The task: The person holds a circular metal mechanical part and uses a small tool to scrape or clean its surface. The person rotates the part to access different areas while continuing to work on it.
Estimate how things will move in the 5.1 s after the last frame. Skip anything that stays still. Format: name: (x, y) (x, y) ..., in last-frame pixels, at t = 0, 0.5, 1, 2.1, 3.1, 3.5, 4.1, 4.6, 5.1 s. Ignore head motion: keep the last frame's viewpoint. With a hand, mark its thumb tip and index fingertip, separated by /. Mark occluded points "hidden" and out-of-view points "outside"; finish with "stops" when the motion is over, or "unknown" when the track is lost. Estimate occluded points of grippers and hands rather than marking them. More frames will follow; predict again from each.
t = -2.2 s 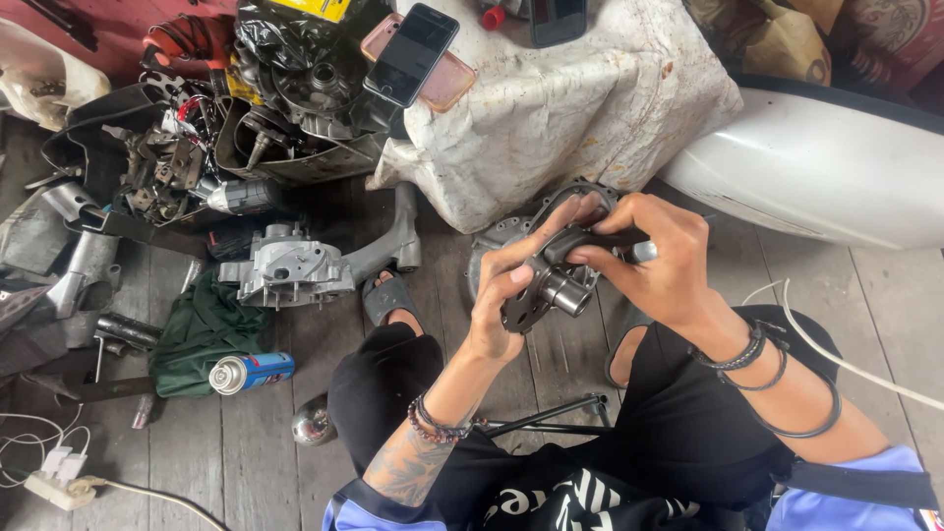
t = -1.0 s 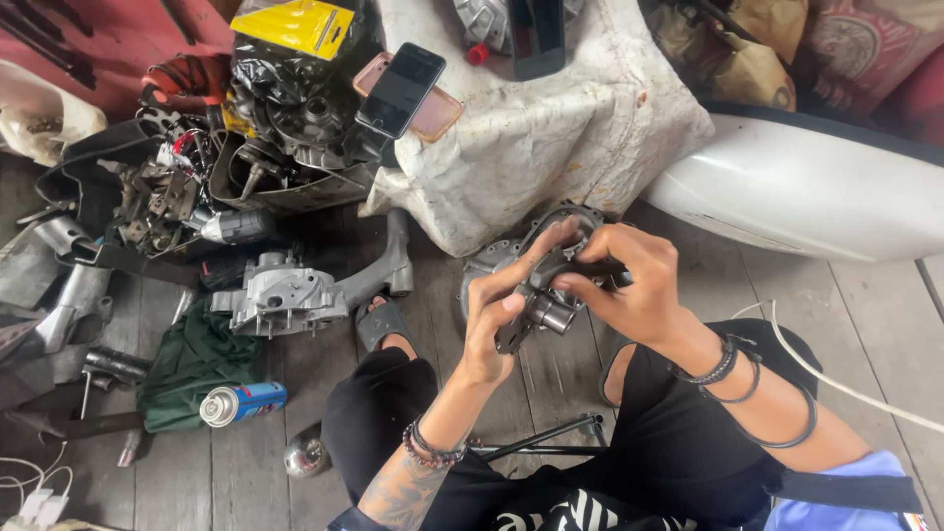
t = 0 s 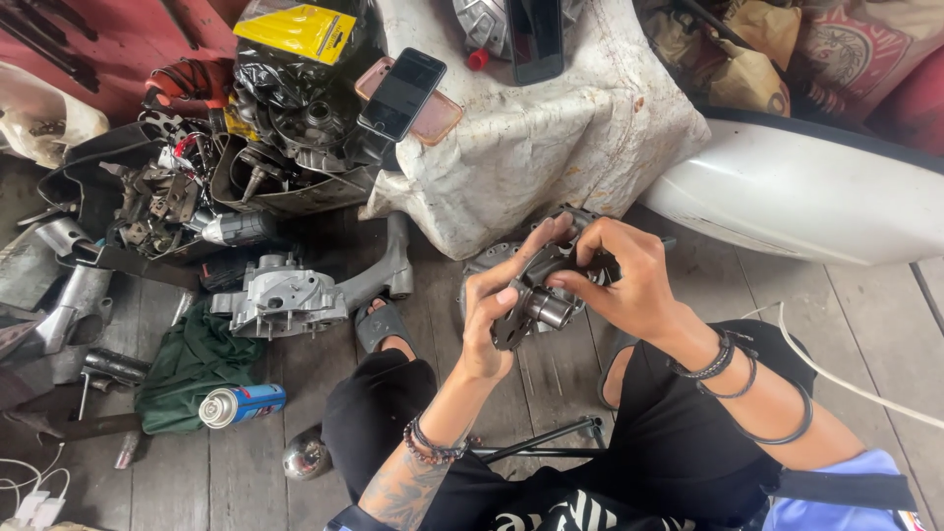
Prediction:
left hand: (520, 293)/(553, 216) (516, 294)/(549, 219) (507, 291)/(543, 214) (485, 283)/(529, 212) (487, 283)/(533, 212) (485, 283)/(531, 212) (501, 299)/(534, 211) (502, 298)/(537, 215) (504, 304)/(541, 216)
right hand: (551, 271)/(582, 263) (554, 267)/(570, 243) (546, 265)/(562, 250) (549, 268)/(562, 259) (554, 256)/(569, 250) (548, 272)/(560, 265) (553, 266)/(566, 256) (559, 258)/(573, 244) (550, 272)/(565, 253)

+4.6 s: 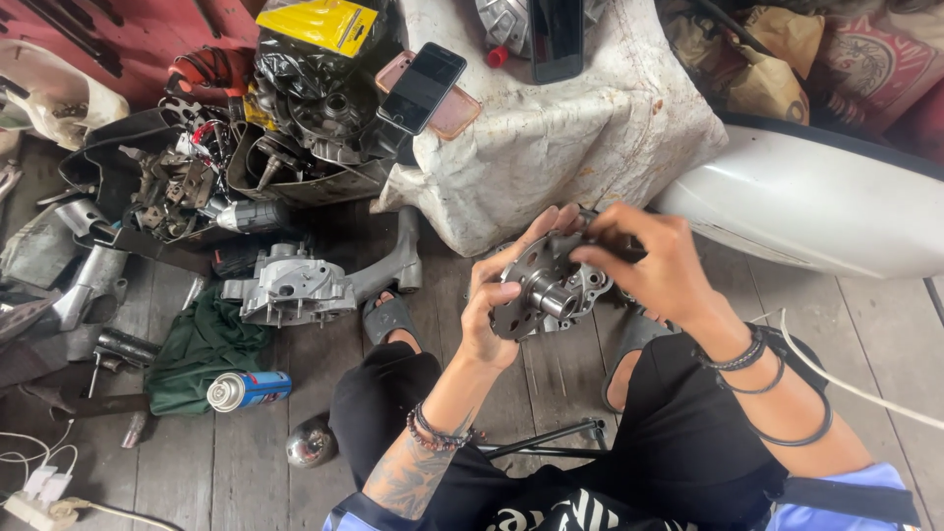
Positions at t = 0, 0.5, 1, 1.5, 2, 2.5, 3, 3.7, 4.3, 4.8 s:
long dark grey abrasive strip: (619, 246) (613, 254) (623, 240) (612, 256) (616, 247) (615, 249) (611, 258) (610, 258) (608, 262) (618, 244)
right hand: (575, 254)/(590, 241) (565, 268)/(581, 249) (577, 250)/(593, 235) (566, 271)/(584, 259) (573, 255)/(593, 247) (569, 261)/(591, 251) (567, 271)/(586, 258) (565, 272)/(585, 261) (565, 276)/(584, 265) (577, 256)/(600, 251)

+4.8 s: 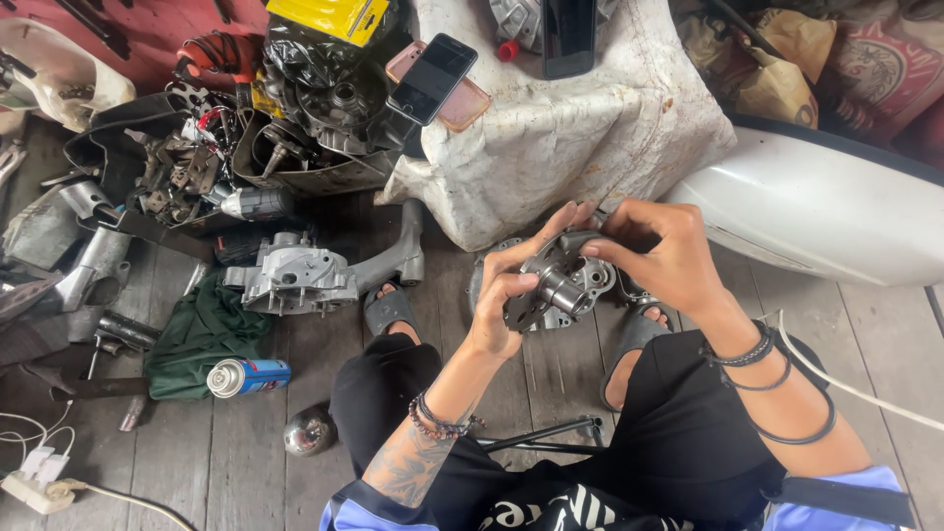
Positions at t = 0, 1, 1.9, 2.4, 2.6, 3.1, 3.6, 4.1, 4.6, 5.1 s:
long dark grey abrasive strip: (625, 237) (623, 242) (618, 255) (635, 249) (641, 237) (638, 231) (642, 229) (647, 229) (638, 237) (638, 236)
left hand: (532, 281)/(570, 201) (537, 280)/(575, 199) (550, 268)/(591, 214) (550, 262)/(591, 215) (552, 258)/(591, 214) (559, 258)/(590, 218) (555, 259)/(589, 219) (559, 260)/(592, 221) stops
right hand: (584, 248)/(607, 244) (586, 251)/(605, 245) (583, 267)/(597, 256) (583, 270)/(599, 260) (586, 263)/(603, 244) (573, 273)/(596, 247) (577, 265)/(601, 239) (580, 263)/(602, 243) (571, 273)/(595, 249) (570, 274)/(595, 252)

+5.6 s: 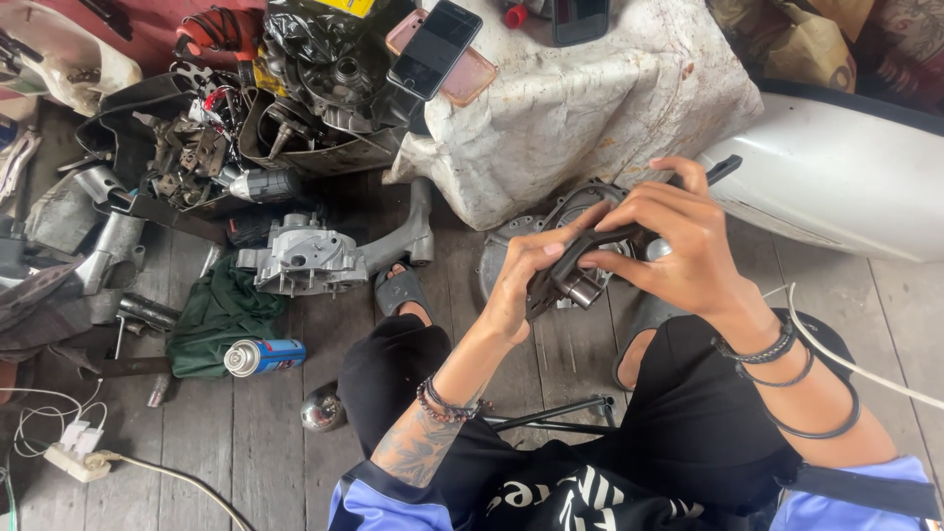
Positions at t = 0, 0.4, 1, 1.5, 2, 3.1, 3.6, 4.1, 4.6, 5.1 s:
round metal disc with holes and hub: (565, 276) (568, 276) (563, 272) (566, 272) (565, 274) (565, 271) (557, 266) (549, 253) (575, 252) (601, 253)
long dark grey abrasive strip: (647, 217) (648, 216) (642, 218) (655, 207) (640, 221) (653, 217) (654, 207) (629, 197) (629, 205) (676, 198)
left hand: (560, 245)/(601, 202) (566, 244)/(603, 204) (563, 240)/(597, 200) (565, 240)/(599, 202) (570, 243)/(600, 206) (567, 248)/(598, 199) (535, 228)/(586, 186) (501, 207)/(547, 176) (574, 225)/(566, 208) (554, 218)/(576, 221)
right hand: (578, 252)/(604, 229) (581, 253)/(606, 231) (572, 259)/(597, 234) (583, 245)/(612, 222) (569, 267)/(594, 243) (577, 252)/(604, 228) (598, 223)/(620, 209) (589, 226)/(611, 206) (596, 201)/(621, 237) (625, 199)/(635, 236)

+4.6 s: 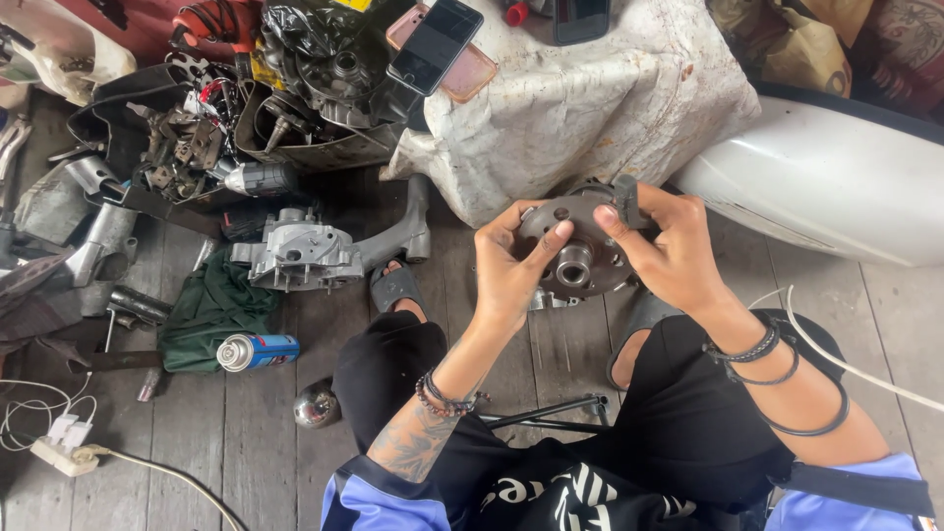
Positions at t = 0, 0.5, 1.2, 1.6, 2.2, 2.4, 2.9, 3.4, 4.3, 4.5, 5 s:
round metal disc with holes and hub: (574, 249) (599, 251) (613, 231) (596, 240) (600, 240) (611, 232) (614, 221) (621, 220) (606, 233) (600, 234) (582, 233)
long dark grey abrasive strip: (628, 204) (675, 198) (720, 179) (674, 190) (687, 191) (711, 184) (725, 181) (731, 168) (710, 185) (702, 183) (643, 183)
left hand: (573, 223)/(565, 205) (553, 215)/(574, 219) (583, 243)/(573, 238) (560, 222)/(544, 256) (577, 234)/(560, 242) (592, 248)/(576, 223) (605, 261)/(582, 212) (589, 241)/(591, 201) (595, 262)/(584, 233) (603, 269)/(593, 259) (566, 213)/(558, 206)
right hand: (596, 199)/(619, 235) (624, 198)/(633, 235) (665, 173)/(664, 215) (628, 190)/(635, 227) (633, 191)/(646, 233) (654, 180)/(659, 222) (668, 172)/(663, 211) (671, 165)/(663, 210) (653, 182)/(652, 224) (647, 180)/(649, 228) (611, 201)/(630, 224)

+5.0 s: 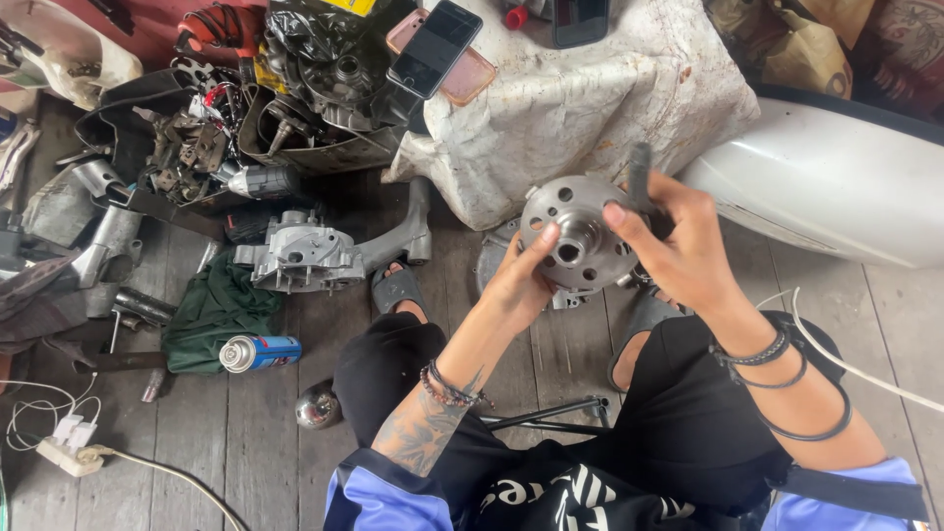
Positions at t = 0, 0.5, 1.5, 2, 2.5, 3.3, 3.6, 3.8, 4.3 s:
round metal disc with holes and hub: (580, 233) (567, 209) (572, 239) stops
long dark grey abrasive strip: (640, 183) (669, 206) (669, 213) (663, 213) (675, 200) (658, 198) (659, 196) (661, 192) (637, 208)
left hand: (563, 214)/(556, 207) (514, 213)/(565, 180) (523, 225)/(587, 197) (520, 225)/(583, 200) (526, 242)/(584, 225) (529, 244)/(586, 192) (534, 244)/(586, 195) (537, 245)/(589, 198) (547, 255)/(595, 204)
right hand: (608, 202)/(627, 224) (637, 188)/(636, 186) (609, 209)/(630, 202) (599, 214)/(623, 207) (621, 197)/(643, 195) (598, 218)/(619, 198) (598, 216)/(624, 196) (601, 217)/(627, 196) (586, 237)/(608, 213)

